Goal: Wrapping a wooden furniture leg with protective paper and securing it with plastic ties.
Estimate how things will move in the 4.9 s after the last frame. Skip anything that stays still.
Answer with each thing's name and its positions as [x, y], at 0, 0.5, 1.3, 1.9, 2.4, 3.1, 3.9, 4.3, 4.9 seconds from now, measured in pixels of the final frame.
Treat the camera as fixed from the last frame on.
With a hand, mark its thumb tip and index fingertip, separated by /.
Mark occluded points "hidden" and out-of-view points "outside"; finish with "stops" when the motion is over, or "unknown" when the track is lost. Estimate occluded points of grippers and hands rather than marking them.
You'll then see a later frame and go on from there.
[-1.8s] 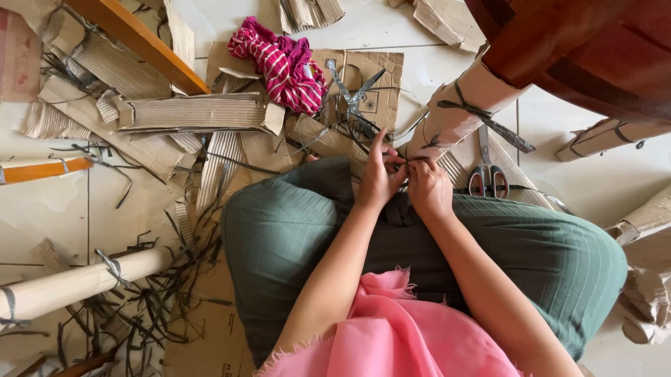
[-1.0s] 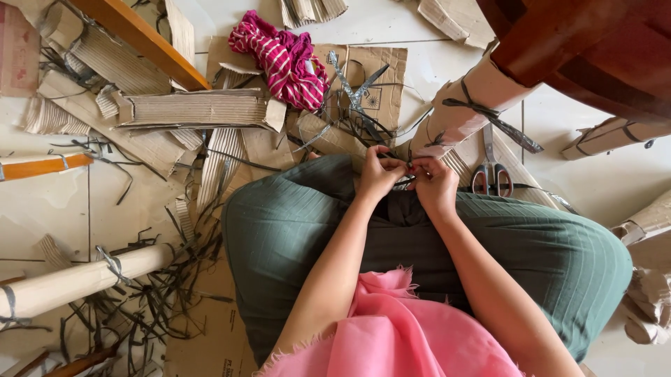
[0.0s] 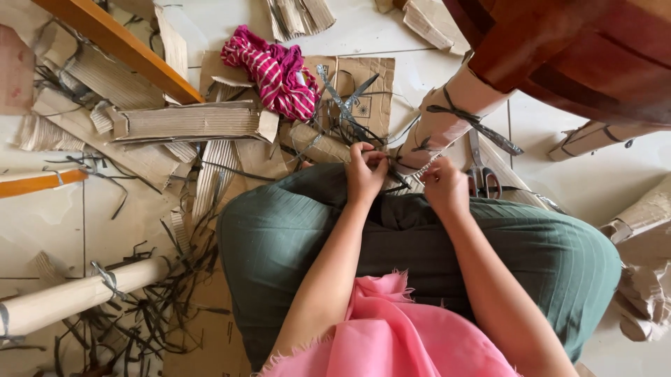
scissors with black and pink handles: [479, 170] [479, 170] [479, 170] [479, 170] [479, 170] [479, 170] [479, 170] [479, 170] [499, 170]
black plastic tie: [404, 170] [396, 159] [400, 164] [400, 171] [399, 167] [398, 168] [401, 169] [406, 169] [415, 179]
left hand: [385, 161]/[372, 149] [387, 162]/[379, 142] [392, 158]/[395, 155] [396, 161]/[394, 159] [394, 164]/[395, 159] [391, 159]/[391, 159] [392, 159]/[391, 156] [397, 175]/[393, 157] [396, 194]/[398, 175]
right hand: [430, 174]/[430, 174] [404, 168]/[394, 141] [411, 173]/[414, 169] [412, 178]/[414, 174] [401, 170]/[403, 162] [404, 175]/[411, 170] [419, 177]/[422, 173] [457, 171]/[478, 162] [470, 169]/[478, 169]

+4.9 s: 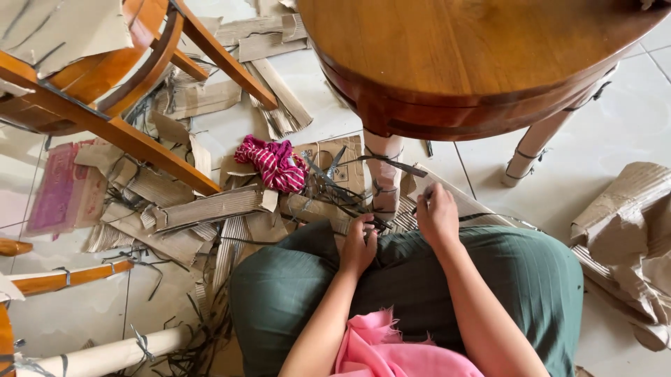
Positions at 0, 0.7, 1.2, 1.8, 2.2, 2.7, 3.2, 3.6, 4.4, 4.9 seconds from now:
round wooden table: [467, 68] [467, 68] [482, 31] [491, 41] [517, 44] [558, 44] [554, 53] [544, 51] [586, 67] [590, 64]
scissors with black and pink handles: [430, 191] [332, 228] [349, 210] [337, 195] stops
left hand: [372, 231]/[369, 215] [377, 225]/[366, 226] [351, 216]/[354, 213] [366, 233]/[371, 224] [371, 234]/[377, 226] [379, 235]/[388, 230] [385, 230]/[393, 227] [395, 218]/[404, 214] [429, 154]/[407, 134] [438, 108]/[429, 93]
right hand: [421, 198]/[428, 197] [359, 236]/[353, 223] [371, 201]/[397, 175] [390, 201]/[400, 180] [426, 211]/[438, 190] [479, 220]/[490, 196] [472, 206]/[521, 185] [477, 185]/[503, 200] [493, 167]/[573, 187] [562, 185]/[579, 208]

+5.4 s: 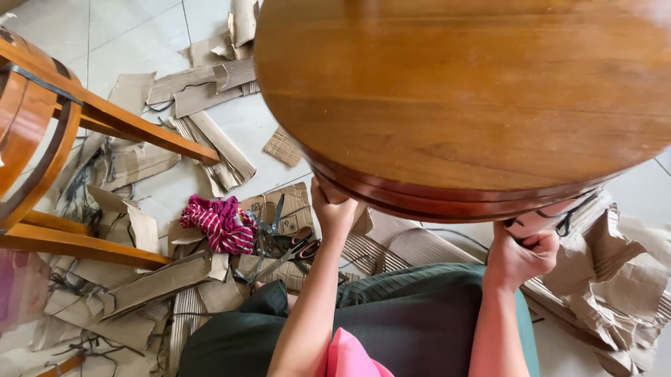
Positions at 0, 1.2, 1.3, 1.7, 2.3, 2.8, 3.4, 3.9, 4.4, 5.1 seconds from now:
round wooden table: [461, 110] [469, 118] [460, 128] [389, 157] stops
wide black plastic strip: hidden hidden hidden [329, 264] [323, 267] [323, 259] [275, 273] [291, 270] [268, 315] [292, 301]
left hand: [358, 186]/[331, 172] [367, 232]/[355, 217] [363, 243]/[344, 215] [318, 312]/[322, 293] [323, 303]/[328, 295] [326, 287]/[329, 281] [273, 280]/[279, 270] [293, 296]/[289, 286] [246, 310]/[251, 299] [282, 317]/[282, 311]
right hand: [502, 213]/[525, 249] [418, 225]/[422, 222] [379, 248]/[389, 240] [342, 279]/[342, 271] [324, 280]/[335, 268] [334, 262]/[335, 258] [314, 318]/[314, 312] [283, 292]/[287, 288] [291, 358]/[285, 364] [281, 309]/[292, 293]

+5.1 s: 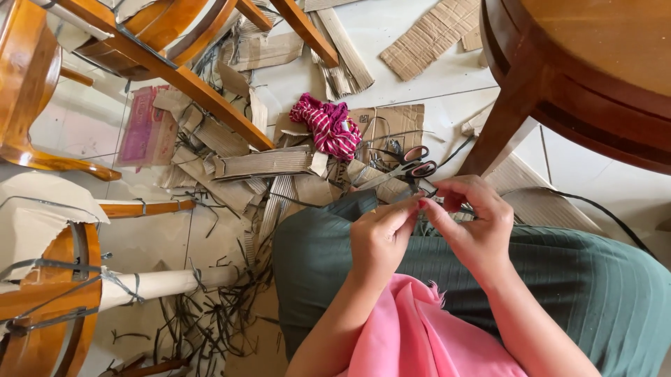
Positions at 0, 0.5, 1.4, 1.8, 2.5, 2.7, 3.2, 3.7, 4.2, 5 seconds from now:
wide black plastic strip: [424, 199] [421, 195] [423, 202] [420, 207] [417, 203] [417, 204] [422, 202] [419, 200] [420, 204] [377, 201]
left hand: [417, 207]/[422, 201] [416, 204]/[419, 196] [418, 202]/[415, 197] [413, 200]/[413, 195] [408, 195]/[407, 193] [407, 195]/[406, 191] [409, 194]/[407, 193] [417, 197]/[415, 191] [411, 193]/[411, 190] [372, 182]/[373, 179]
right hand: [421, 198]/[437, 187] [422, 195]/[429, 184] [427, 201]/[425, 205] [424, 201]/[428, 198] [427, 195]/[423, 200] [428, 199]/[423, 209] [441, 193]/[436, 194] [422, 202]/[424, 191] [434, 197]/[435, 199] [427, 195]/[430, 203]

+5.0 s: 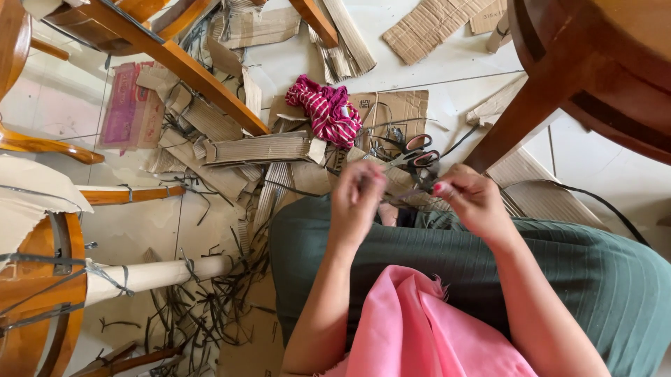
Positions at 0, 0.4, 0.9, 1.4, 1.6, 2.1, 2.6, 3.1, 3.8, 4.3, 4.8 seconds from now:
wide black plastic strip: [383, 192] [355, 183] [341, 195] [360, 216] [368, 206] [406, 183] [429, 180] [401, 173] [418, 183] [422, 176] [431, 189]
narrow black plastic strip: [428, 186] [446, 202] [456, 186] [418, 174] [432, 143] [404, 129] stops
left hand: [379, 172]/[379, 169] [336, 169]/[356, 173] [326, 170]/[340, 178] [349, 175]/[362, 182] [363, 177]/[377, 182] [396, 182]/[406, 196] [411, 198]/[402, 199] [397, 171]/[394, 155] [412, 180]/[406, 164] [422, 187]/[413, 168] [435, 185]/[426, 176]
right hand: [434, 186]/[437, 194] [474, 159]/[476, 179] [472, 146]/[470, 162] [455, 150]/[449, 160] [459, 153]/[451, 159] [428, 175]/[413, 175] [435, 179]/[437, 166] [439, 202]/[428, 188] [434, 195]/[432, 186] [428, 197]/[427, 189] [426, 198]/[430, 191]

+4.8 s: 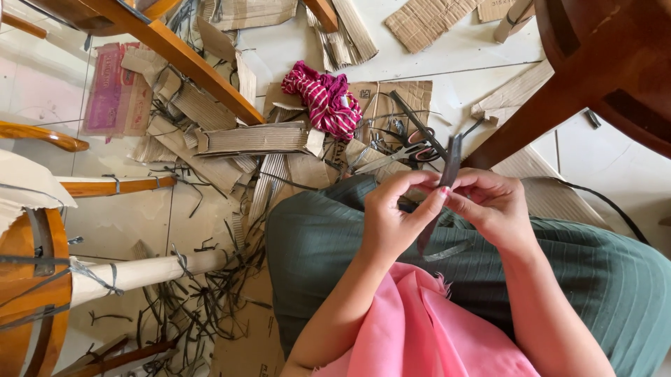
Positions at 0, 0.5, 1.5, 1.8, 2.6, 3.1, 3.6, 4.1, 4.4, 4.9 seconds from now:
wide black plastic strip: [443, 191] [437, 204] [461, 197] [457, 206] [458, 233] [453, 234] [452, 235] [450, 229] [451, 225] [453, 224]
left hand: [449, 187]/[440, 177] [441, 176]/[438, 172] [445, 192]/[450, 192] [448, 204]/[455, 195] [446, 228]/[454, 229] [446, 231]/[440, 230] [448, 234]/[446, 230] [447, 231]/[439, 226] [445, 229]/[440, 224] [444, 228]/[442, 222]
right hand: [437, 200]/[442, 192] [433, 205]/[439, 200] [467, 195]/[473, 204] [467, 204]/[464, 211] [467, 226]/[461, 231] [466, 230]/[460, 235] [462, 230]/[459, 236] [462, 229]/[458, 236] [462, 222]/[460, 229] [461, 222]/[461, 228]

